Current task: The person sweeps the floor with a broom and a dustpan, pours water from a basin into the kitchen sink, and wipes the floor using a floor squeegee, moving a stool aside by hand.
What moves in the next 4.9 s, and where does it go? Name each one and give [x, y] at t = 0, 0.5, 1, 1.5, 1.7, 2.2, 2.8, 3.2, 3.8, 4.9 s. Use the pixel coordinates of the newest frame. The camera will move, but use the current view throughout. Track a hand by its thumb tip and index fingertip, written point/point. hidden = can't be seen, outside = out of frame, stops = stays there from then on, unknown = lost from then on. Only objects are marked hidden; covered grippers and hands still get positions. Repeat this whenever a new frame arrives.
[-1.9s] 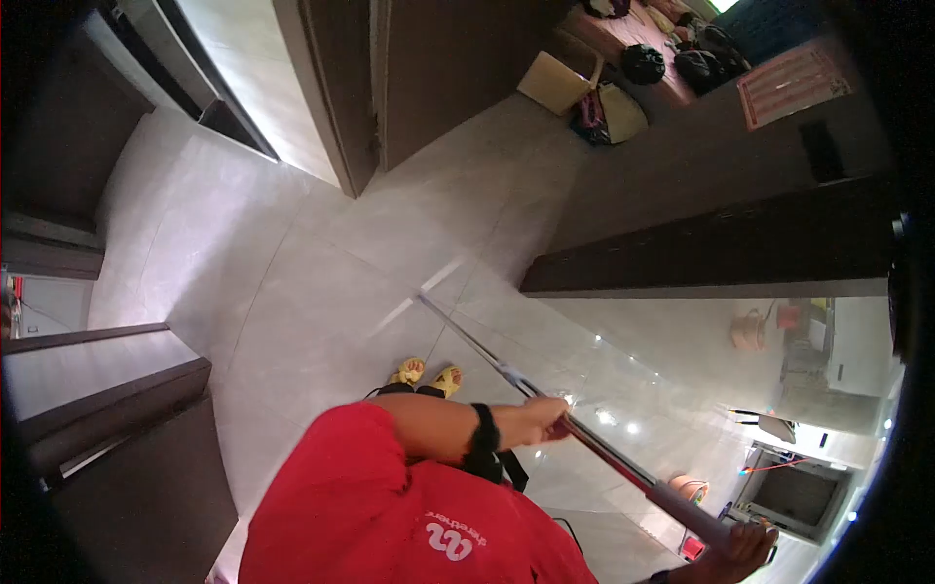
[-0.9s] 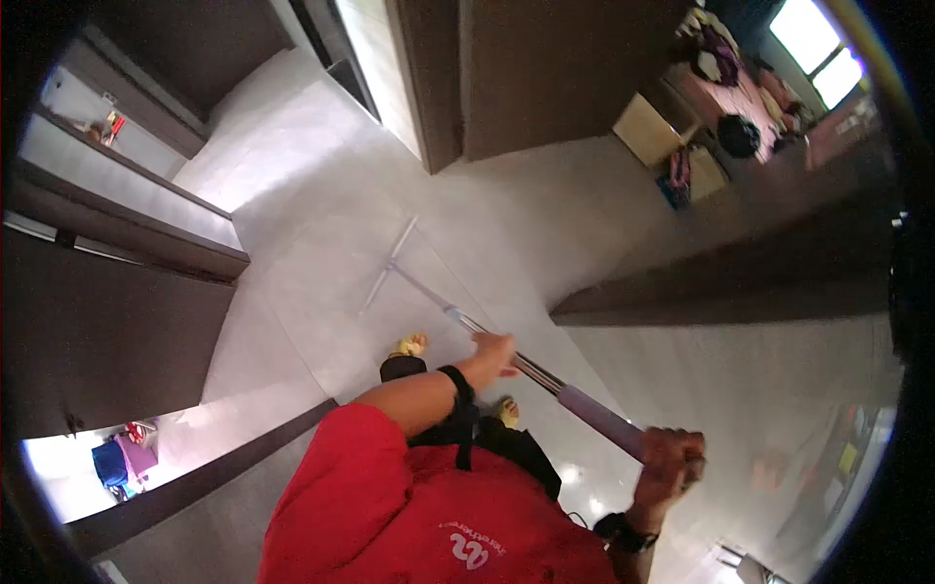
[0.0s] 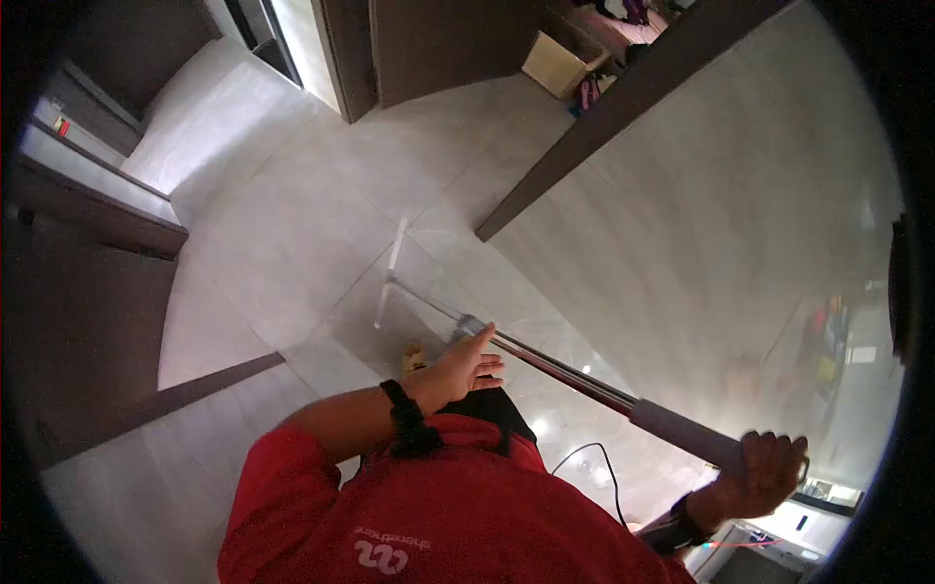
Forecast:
floor squeegee with metal pole and lilac grip: [504, 343] [421, 373] [587, 434] [509, 499] [523, 491] [507, 430] [649, 447] [695, 506] [702, 504] [726, 533]
left hand: [489, 330]/[490, 341] [406, 351]/[395, 349] [592, 399]/[597, 404] [475, 450]/[481, 451] [544, 430]/[554, 436] [514, 373]/[510, 372] [649, 440]/[645, 447] [684, 518]/[678, 528] [679, 502]/[677, 507] [715, 541]/[712, 546]
right hand: [796, 454]/[782, 466] [583, 404]/[577, 401] [802, 441]/[794, 440] [685, 513]/[692, 501] [760, 531]/[762, 515] [706, 474]/[701, 474] [740, 505]/[738, 509] [751, 574]/[747, 579] [750, 561]/[747, 564] [756, 582]/outside

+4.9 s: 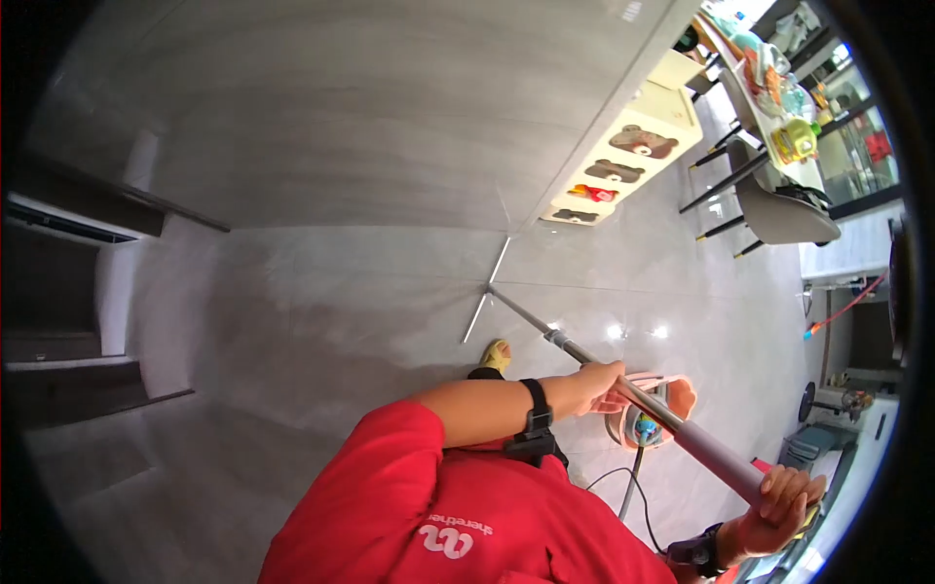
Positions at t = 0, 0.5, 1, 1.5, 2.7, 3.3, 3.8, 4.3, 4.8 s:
floor squeegee with metal pole and lilac grip: [574, 352] [382, 440] [457, 441] [658, 385] [416, 387] [688, 403] [767, 430] [682, 473] [639, 491]
left hand: [623, 374]/[625, 389] [418, 411]/[420, 415] [482, 404]/[492, 410] [662, 356]/[668, 364] [470, 353]/[475, 355] [704, 402]/[696, 409] [754, 442]/[749, 445] [654, 449]/[655, 453] [639, 465]/[642, 467]
right hand: [804, 493]/[797, 502] [584, 503]/[597, 505] [648, 466]/[659, 465] [828, 451]/[830, 444] [605, 443]/[618, 447] [799, 470]/[798, 474] [808, 520]/[805, 525] [767, 505]/[768, 508] [756, 513]/[761, 511]

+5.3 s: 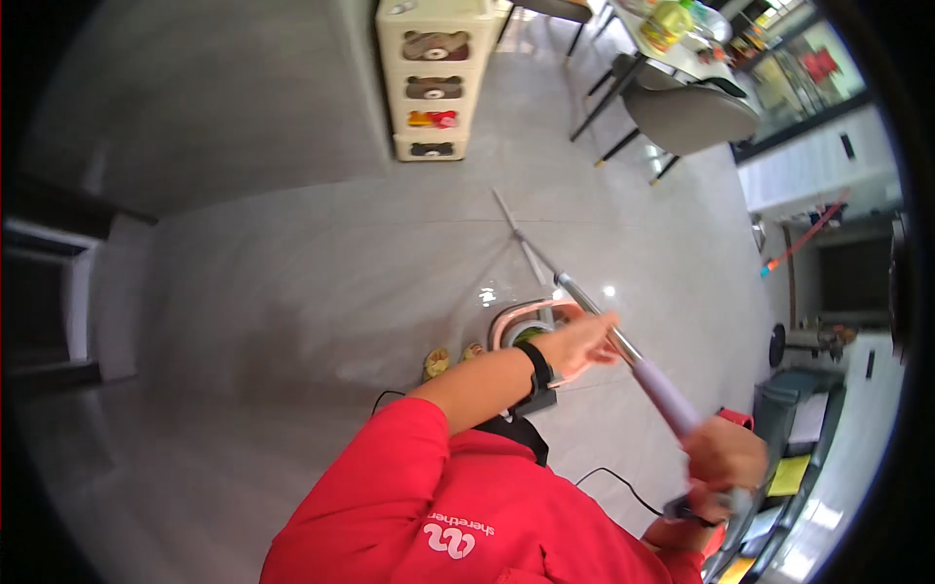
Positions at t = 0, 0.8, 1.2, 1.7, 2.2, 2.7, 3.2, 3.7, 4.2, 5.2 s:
floor squeegee with metal pole and lilac grip: [583, 299] [756, 277] [741, 209] [797, 222] [829, 332] [840, 357] [827, 375] [836, 405] [847, 371] [809, 415]
left hand: [616, 321]/[614, 333] [487, 252]/[480, 257] [327, 200]/[325, 210] [490, 147]/[489, 145] [593, 139]/[589, 140] [682, 187]/[677, 182] [753, 264]/[750, 264] [770, 331]/[765, 330] [801, 359]/[796, 362] [788, 418]/[787, 419]
right hand: [689, 479]/[710, 480] [803, 400]/[795, 390] [863, 332]/[849, 330] [880, 350]/[869, 344] [842, 373]/[834, 378] [846, 392]/[841, 398] [859, 424]/[854, 427] [852, 449]/[844, 454] [845, 399]/[842, 399] [816, 455]/[815, 455]

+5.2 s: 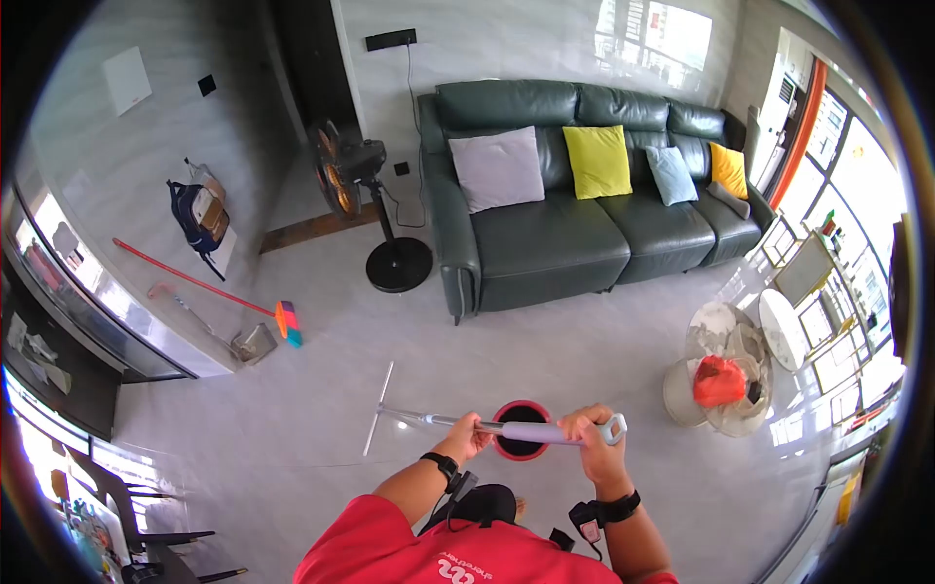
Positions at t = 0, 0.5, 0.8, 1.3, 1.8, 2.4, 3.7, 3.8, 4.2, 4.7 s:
floor squeegee with metal pole and lilac grip: [449, 420] [583, 344] [639, 307] [654, 301] [713, 436] [704, 436] [705, 377] [704, 393] [698, 520] [732, 545]
left hand: [476, 419]/[478, 425] [600, 371]/[602, 378] [650, 343]/[650, 350] [662, 337]/[661, 344] [718, 474]/[710, 490] [691, 471]/[689, 477] [715, 429]/[701, 428] [715, 449]/[700, 450] [720, 573]/outside [588, 458]/[587, 457]
right hand: [580, 423]/[579, 432] [724, 334]/[724, 346] [761, 313]/[760, 326] [751, 335]/[748, 344] [795, 519]/[790, 528] [776, 534]/[770, 542] [758, 458]/[754, 462] [759, 480]/[755, 485] unknown

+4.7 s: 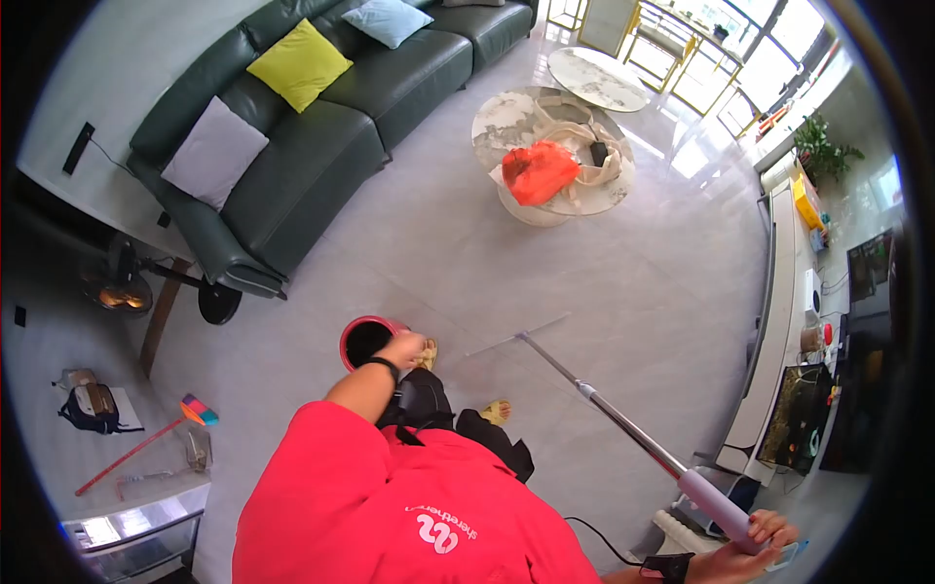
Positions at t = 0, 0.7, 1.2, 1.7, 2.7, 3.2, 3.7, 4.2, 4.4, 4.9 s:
floor squeegee with metal pole and lilac grip: [612, 412] [525, 353] [642, 430] [652, 446] [716, 243] [755, 199] [767, 169] [767, 123] [762, 109] [747, 76]
left hand: [421, 351]/[423, 349] [397, 281]/[397, 276] [451, 335]/[449, 335] [600, 400]/[595, 404] [667, 267]/[669, 271] [707, 213]/[707, 215] [729, 191]/[728, 193] [738, 154]/[738, 153] [736, 137]/[736, 137] [724, 101]/[724, 101]
right hand: [793, 544]/[767, 545] [711, 580]/[692, 574] outside [774, 549]/[765, 546] [837, 228]/[837, 239] [831, 198]/[834, 202] [828, 154]/[830, 158] [813, 102]/[814, 107] [803, 88]/[803, 92] [782, 55]/[782, 58]

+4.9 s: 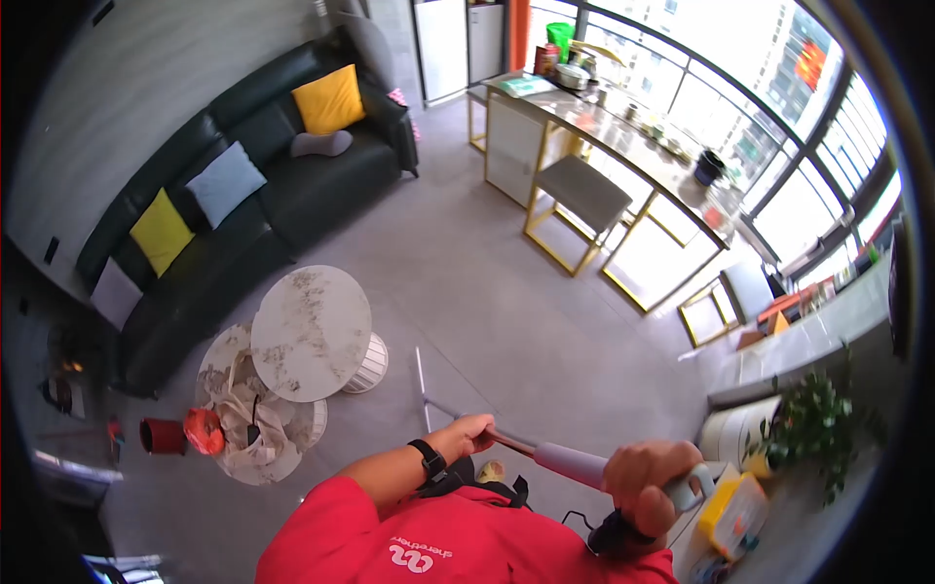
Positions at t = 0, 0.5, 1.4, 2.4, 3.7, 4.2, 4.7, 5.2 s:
floor squeegee with metal pole and lilac grip: [498, 437] [445, 266] [362, 183] [386, 124] [405, 226] [373, 215] [433, 242] [474, 247]
left hand: [492, 424]/[490, 425] [451, 290]/[449, 292] [356, 222]/[354, 225] [422, 137]/[426, 139] [405, 227]/[405, 223] [395, 228]/[396, 225] [408, 225]/[410, 222] [416, 227]/[419, 226]
right hand: [651, 486]/[652, 480] [536, 198]/[548, 209] [392, 118]/[391, 118] [464, 36]/[474, 32] [454, 236]/[457, 233] [395, 230]/[399, 227] [489, 240]/[492, 236] [524, 232]/[530, 230]

